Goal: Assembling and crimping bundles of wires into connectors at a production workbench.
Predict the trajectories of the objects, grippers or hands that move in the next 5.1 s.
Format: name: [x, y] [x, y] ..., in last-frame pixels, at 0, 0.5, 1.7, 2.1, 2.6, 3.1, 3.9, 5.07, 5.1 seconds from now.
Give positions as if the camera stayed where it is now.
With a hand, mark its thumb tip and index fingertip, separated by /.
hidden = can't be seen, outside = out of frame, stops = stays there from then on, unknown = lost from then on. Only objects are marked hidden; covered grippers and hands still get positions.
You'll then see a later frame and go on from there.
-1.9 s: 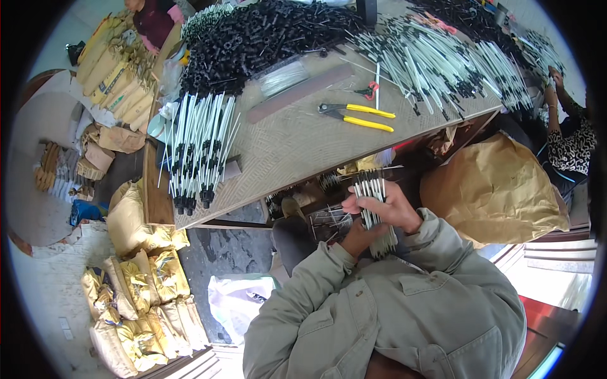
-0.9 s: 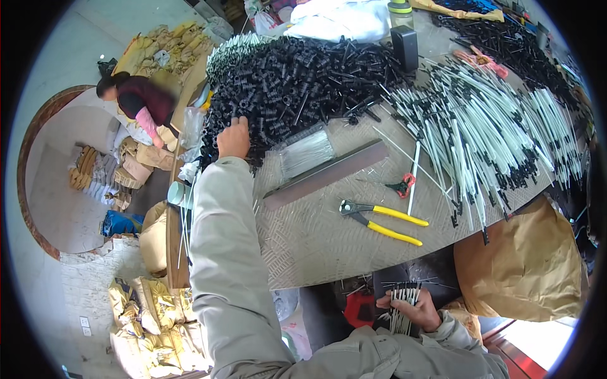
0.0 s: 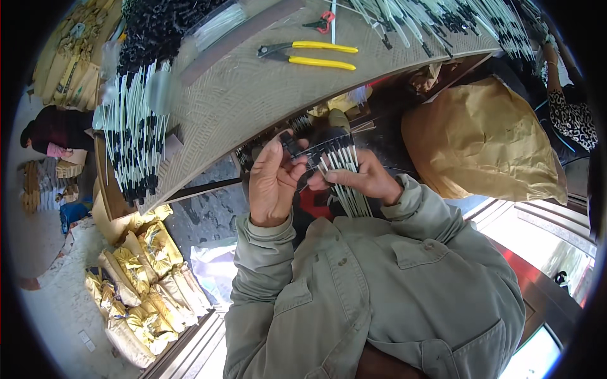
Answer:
bundle of white ribs with black tips: [344, 178] [334, 177] [336, 177] [338, 178] [336, 179] [334, 183] [331, 185] [336, 202] [337, 201]
black plastic hub connector: [289, 144] [284, 148] [290, 150] [296, 148] [296, 148] [291, 151] [291, 165] [293, 197] [292, 196]
left hand: [271, 146]/[286, 133] [263, 147]/[283, 132] [269, 148]/[286, 131] [300, 162]/[285, 133] [302, 169]/[284, 141] [304, 169]/[283, 145] [290, 177]/[287, 156] [293, 209]/[292, 183] [292, 209]/[291, 184]
right hand: [330, 176]/[318, 165] [319, 177]/[305, 165] [321, 177]/[307, 161] [324, 180]/[313, 168] [320, 183]/[313, 169] [320, 186]/[310, 168] [315, 181]/[313, 161] [326, 210]/[320, 195] [326, 211]/[320, 195]

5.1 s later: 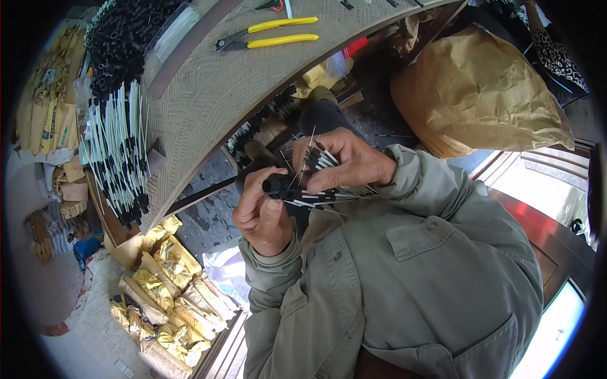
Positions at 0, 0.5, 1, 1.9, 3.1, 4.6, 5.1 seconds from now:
bundle of white ribs with black tips: [324, 182] [322, 183] [326, 191] [329, 174] [307, 180] [298, 169] [296, 170]
black plastic hub connector: [276, 186] [275, 192] [293, 202] [292, 172] [259, 172] [245, 174] [246, 175]
left hand: [278, 199]/[273, 173] [273, 203]/[272, 176] [289, 217]/[290, 183] [307, 191]/[282, 149] [272, 182]/[257, 160] [252, 180]/[239, 160] [253, 183]/[241, 162]
right hand: [314, 194]/[306, 179] [306, 191]/[297, 180] [323, 203]/[310, 187] [313, 196]/[328, 178] [294, 184]/[280, 161] [294, 183]/[283, 162] [294, 180]/[278, 162]

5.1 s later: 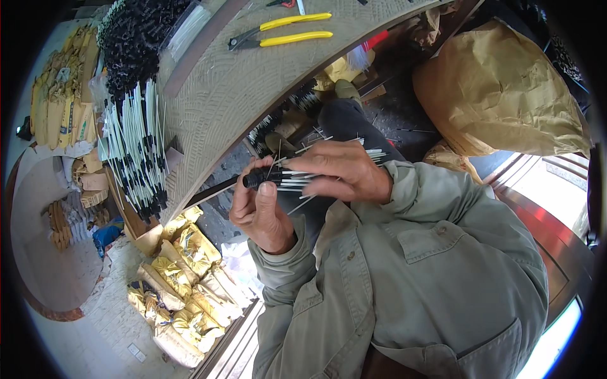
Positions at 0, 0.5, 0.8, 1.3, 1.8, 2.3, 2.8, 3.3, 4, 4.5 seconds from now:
bundle of white ribs with black tips: [311, 172] [309, 175] [309, 175] [312, 172] [312, 168] [311, 167] [309, 176] [311, 176] [330, 174] [290, 205]
black plastic hub connector: [261, 177] [259, 176] [260, 175] [267, 177] [271, 182] [278, 175] [267, 177] [270, 180] [287, 188] [239, 235]
left hand: [267, 185]/[256, 163] [262, 186]/[255, 163] [261, 185]/[258, 158] [272, 184]/[268, 159] [281, 182]/[271, 162] [290, 169]/[276, 154] [269, 183]/[273, 154] [271, 188]/[273, 157] [312, 169]/[292, 165] [258, 206]/[238, 218]
right hand: [309, 182]/[293, 165] [306, 167]/[288, 153] [307, 163]/[285, 156] [320, 180]/[295, 159] [318, 178]/[309, 167] [325, 161]/[316, 154] [317, 166]/[311, 161] [312, 165]/[308, 159] [345, 180]/[335, 166] [333, 114]/[322, 93]

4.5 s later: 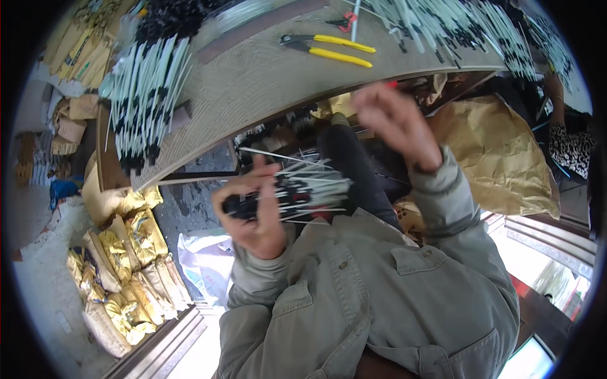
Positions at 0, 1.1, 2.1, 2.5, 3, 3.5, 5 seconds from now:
bundle of white ribs with black tips: [302, 189] [219, 213] [232, 219] [236, 227] [242, 225] [245, 220] [235, 220]
black plastic hub connector: [239, 206] [221, 221] [235, 228] [244, 248] [249, 245] [251, 240] [244, 229]
yellow-handled cutting pliers: [319, 45] [264, 160] [287, 191] [312, 235] [327, 231] [326, 232] [307, 194]
left hand: [268, 183]/[246, 187] [236, 211]/[216, 204] [248, 227]/[231, 201] [281, 270]/[263, 224] [281, 265]/[270, 212] [283, 273]/[279, 221] [279, 241]/[248, 202]
right hand: [362, 123]/[355, 105] [255, 131]/[226, 138] [310, 203]/[293, 166] [315, 219]/[327, 242] [351, 247]/[327, 225] [352, 246]/[334, 245] [322, 196]/[317, 183]

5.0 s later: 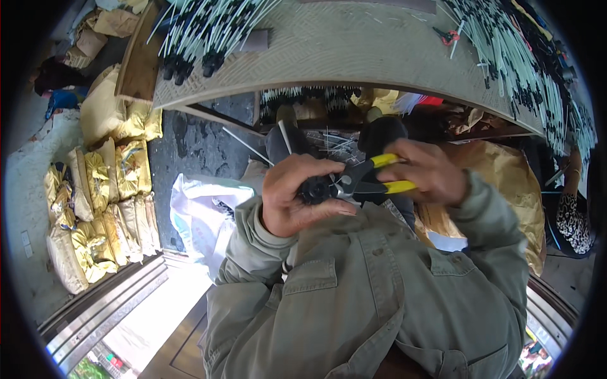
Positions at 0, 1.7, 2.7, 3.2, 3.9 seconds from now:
bundle of white ribs with black tips: [305, 176] hidden [281, 210] [286, 211] [270, 199]
black plastic hub connector: [313, 190] [322, 208] [268, 218] [266, 216] [257, 203]
yellow-handled cutting pliers: [383, 174] [340, 166] [320, 170] [300, 155] [337, 174]
left hand: [351, 214]/[331, 161] [354, 233]/[328, 160] [309, 205]/[285, 178] [304, 205]/[289, 194] [290, 192]/[279, 184]
right hand: [396, 181]/[398, 168] [326, 191]/[320, 159] [307, 189]/[301, 172] [298, 204]/[291, 188] [353, 182]/[340, 165]

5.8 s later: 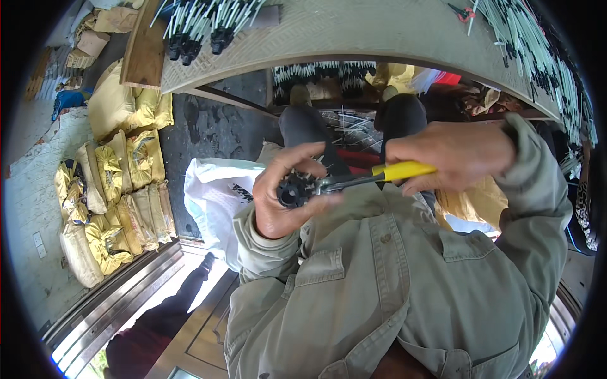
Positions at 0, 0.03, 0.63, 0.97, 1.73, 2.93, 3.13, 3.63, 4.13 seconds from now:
bundle of white ribs with black tips: [305, 180] [308, 185] [325, 170] [321, 162] [312, 170] [323, 165] [326, 174] [338, 169] [274, 165]
black plastic hub connector: [292, 191] [295, 196] [286, 205] [282, 188] [295, 183] [277, 184] [284, 174] [323, 174] [202, 160]
yellow-handled cutting pliers: [383, 173] [384, 178] [384, 200] [377, 179] [377, 148] [362, 175] [365, 169] [416, 145] [393, 38]
left hand: [334, 192]/[313, 161] [339, 203]/[318, 164] [328, 235]/[323, 179] [327, 218]/[313, 162] [347, 200]/[316, 151] [332, 204]/[309, 160] [323, 204]/[309, 148] [350, 209]/[340, 145] [205, 171]/[215, 131]
right hand: [400, 167]/[390, 153] [407, 187]/[394, 170] [412, 197]/[382, 205] [403, 205]/[381, 152] [414, 154]/[392, 132] [367, 197]/[368, 175] [369, 188]/[368, 165] [435, 168]/[428, 140] [402, 62]/[411, 38]

